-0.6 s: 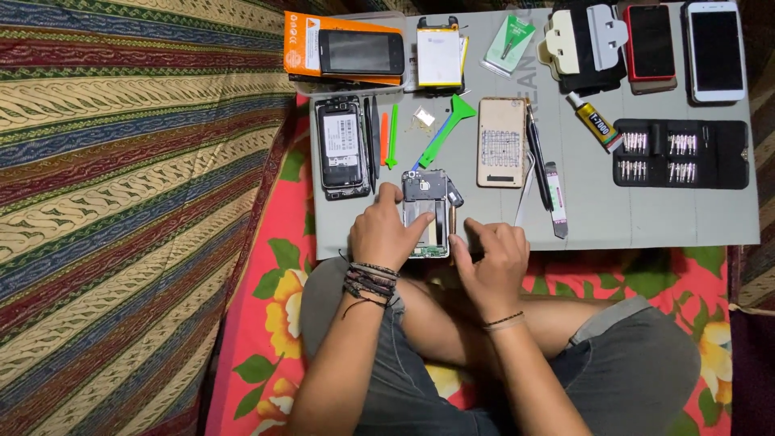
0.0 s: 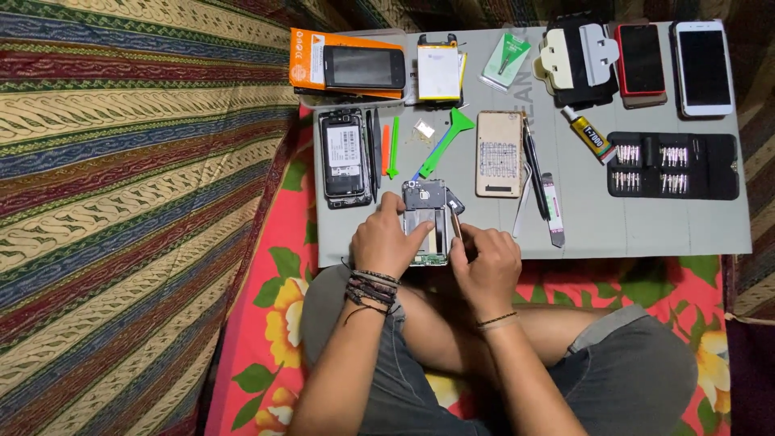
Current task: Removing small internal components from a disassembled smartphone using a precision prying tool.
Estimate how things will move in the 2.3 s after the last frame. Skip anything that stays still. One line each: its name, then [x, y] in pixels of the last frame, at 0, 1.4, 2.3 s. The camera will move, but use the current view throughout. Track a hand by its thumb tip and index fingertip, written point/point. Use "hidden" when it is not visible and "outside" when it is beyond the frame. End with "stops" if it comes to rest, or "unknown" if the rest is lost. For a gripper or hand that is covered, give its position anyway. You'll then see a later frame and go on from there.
small copper-colored precision screwdriver: [457, 228] [467, 230] [467, 245]
left hand: [428, 228]/[401, 211] [449, 218]/[439, 209] [461, 229]/[449, 235]
right hand: [457, 241]/[463, 229] [467, 242]/[470, 236] [478, 249]/[476, 243]

